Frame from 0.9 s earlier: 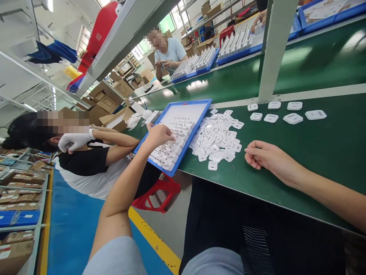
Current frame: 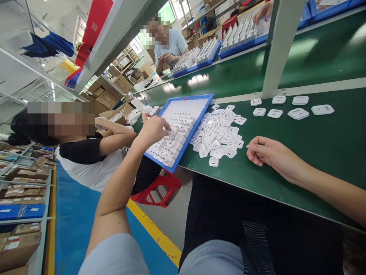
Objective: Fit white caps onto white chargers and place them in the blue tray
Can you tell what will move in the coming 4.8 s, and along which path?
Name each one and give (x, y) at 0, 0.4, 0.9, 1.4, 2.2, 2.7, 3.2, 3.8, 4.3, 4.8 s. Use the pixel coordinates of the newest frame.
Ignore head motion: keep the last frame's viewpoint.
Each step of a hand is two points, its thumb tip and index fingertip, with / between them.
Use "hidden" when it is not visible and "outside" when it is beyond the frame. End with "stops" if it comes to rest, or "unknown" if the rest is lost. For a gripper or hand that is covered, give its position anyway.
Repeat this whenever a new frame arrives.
white charger: (169, 132) (169, 130) (170, 133) (169, 130) (171, 129) (173, 136) (178, 135) (178, 133) stops
left hand: (167, 133)/(170, 133) (168, 131)/(170, 131) (169, 133)/(171, 136) (170, 132)/(171, 134) (172, 129)/(173, 131) (174, 136)/(176, 139) (181, 135)/(177, 137) (176, 132)/(178, 134) (177, 134)/(179, 138) (177, 132)/(177, 132)

